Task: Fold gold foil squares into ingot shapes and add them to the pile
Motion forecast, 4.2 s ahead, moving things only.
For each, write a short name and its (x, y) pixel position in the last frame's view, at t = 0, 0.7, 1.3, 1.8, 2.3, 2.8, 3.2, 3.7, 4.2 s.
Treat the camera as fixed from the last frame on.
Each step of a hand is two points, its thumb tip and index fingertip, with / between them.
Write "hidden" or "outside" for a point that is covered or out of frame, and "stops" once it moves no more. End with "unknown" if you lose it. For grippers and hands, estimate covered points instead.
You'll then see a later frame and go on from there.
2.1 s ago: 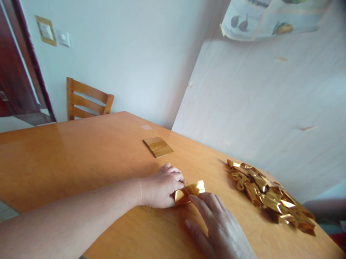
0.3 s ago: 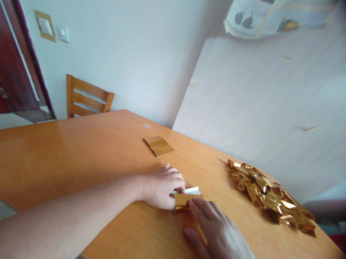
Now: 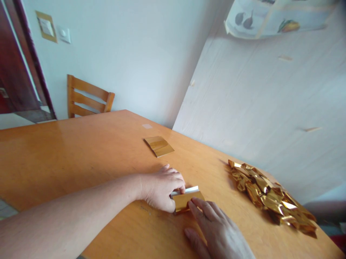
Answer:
left hand: (175, 209)/(185, 198) (177, 209)/(183, 198) (171, 201)/(183, 199) (170, 198)/(183, 198) (178, 199)/(182, 198) (176, 194)/(187, 203) (174, 196)/(187, 205) (175, 196)/(186, 204) (173, 184)/(184, 183)
right hand: (192, 228)/(188, 208) (191, 230)/(187, 205) (208, 199)/(202, 185) (198, 200)/(196, 187) (198, 198)/(196, 202) (198, 197)/(199, 203) (202, 192)/(201, 204) (203, 195)/(200, 202) (192, 213)/(186, 209)

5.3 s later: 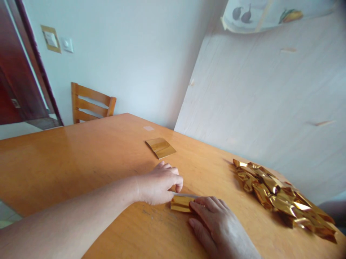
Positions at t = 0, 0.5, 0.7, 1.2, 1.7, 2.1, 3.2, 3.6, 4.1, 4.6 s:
gold foil sheet with white backing: (185, 203) (185, 204) (185, 204) (188, 202) (189, 202) (190, 203) (192, 205) (194, 203) (193, 206) (187, 206)
left hand: (174, 194)/(177, 194) (178, 198)/(177, 197) (176, 197)/(177, 196) (180, 205)/(179, 216) (175, 210)/(176, 219) (177, 214)/(178, 220) (176, 211)/(176, 220) (180, 214)/(188, 220) (182, 220)/(181, 223) (169, 223)/(167, 223)
right hand: (194, 220)/(187, 210) (194, 222)/(189, 213) (194, 222)/(188, 214) (194, 224)/(190, 218) (195, 224)/(189, 219) (194, 234)/(189, 211) (208, 233)/(199, 214) (201, 229)/(193, 222) stops

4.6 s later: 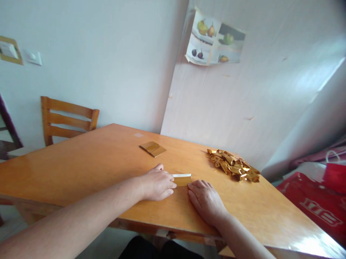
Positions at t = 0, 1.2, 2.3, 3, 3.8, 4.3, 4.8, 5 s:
left hand: (173, 191)/(171, 193) (171, 184)/(174, 185) (171, 182)/(175, 186) (173, 187)/(176, 185) (168, 181)/(173, 183) (168, 179)/(172, 182) (169, 179)/(170, 182) (171, 178)/(169, 181)
right hand: (191, 191)/(187, 189) (192, 192)/(185, 188) (185, 188)/(182, 186) (184, 184)/(181, 185) (181, 183)/(176, 184) (182, 178)/(180, 183) stops

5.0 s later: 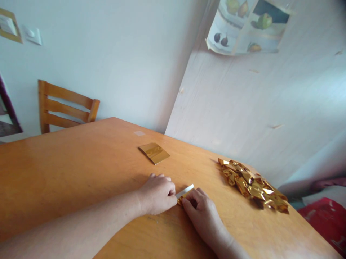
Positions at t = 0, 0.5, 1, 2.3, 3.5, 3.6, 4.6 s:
left hand: (172, 197)/(169, 202) (172, 200)/(170, 203) (171, 201)/(172, 200) (175, 198)/(177, 198) (177, 200)/(180, 202) stops
right hand: (186, 199)/(187, 207) (186, 200)/(188, 207) (186, 200)/(188, 205) (188, 203)/(181, 206) (195, 222)/(188, 221) (196, 222)/(189, 223) (194, 218)/(188, 222)

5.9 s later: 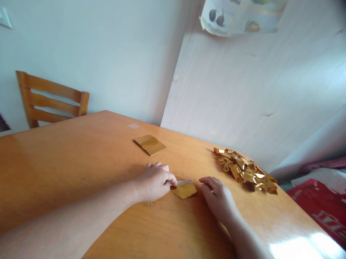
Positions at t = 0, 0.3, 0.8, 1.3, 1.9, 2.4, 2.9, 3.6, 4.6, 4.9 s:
left hand: (169, 183)/(176, 189) (169, 186)/(175, 189) (172, 193)/(175, 196) (173, 195)/(176, 198) (175, 198)/(181, 196) (174, 198)/(179, 193) (175, 198)/(178, 193) (175, 199)/(182, 191) (175, 199)/(181, 189) (176, 199)/(180, 183)
right hand: (203, 185)/(199, 184) (200, 186)/(198, 190) (198, 185)/(197, 188) (196, 182)/(193, 186) (193, 183)/(193, 187) (196, 181)/(197, 188) (190, 179)/(191, 182) (187, 181)/(191, 185) (187, 184)/(184, 192) (187, 186)/(184, 192)

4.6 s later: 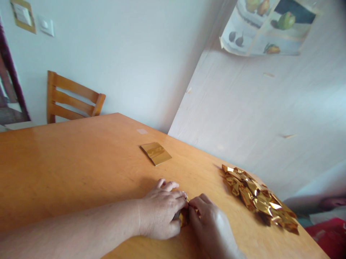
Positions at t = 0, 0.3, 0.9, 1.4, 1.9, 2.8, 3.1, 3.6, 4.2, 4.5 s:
left hand: (179, 223)/(186, 211) (180, 223)/(185, 203) (181, 223)/(184, 205) (181, 224)/(185, 201) (183, 224)/(187, 195) (182, 225)/(186, 196) (182, 224)/(185, 193) (182, 227)/(186, 195) (183, 223)/(194, 197) (184, 225)/(194, 195)
right hand: (193, 206)/(189, 214) (193, 208)/(188, 214) (192, 208)/(188, 215) (191, 207)/(188, 215) (191, 208)/(188, 215) (189, 208)/(187, 215) (189, 211)/(186, 219) (189, 215)/(188, 221) (194, 219)/(185, 215) (199, 214)/(195, 221)

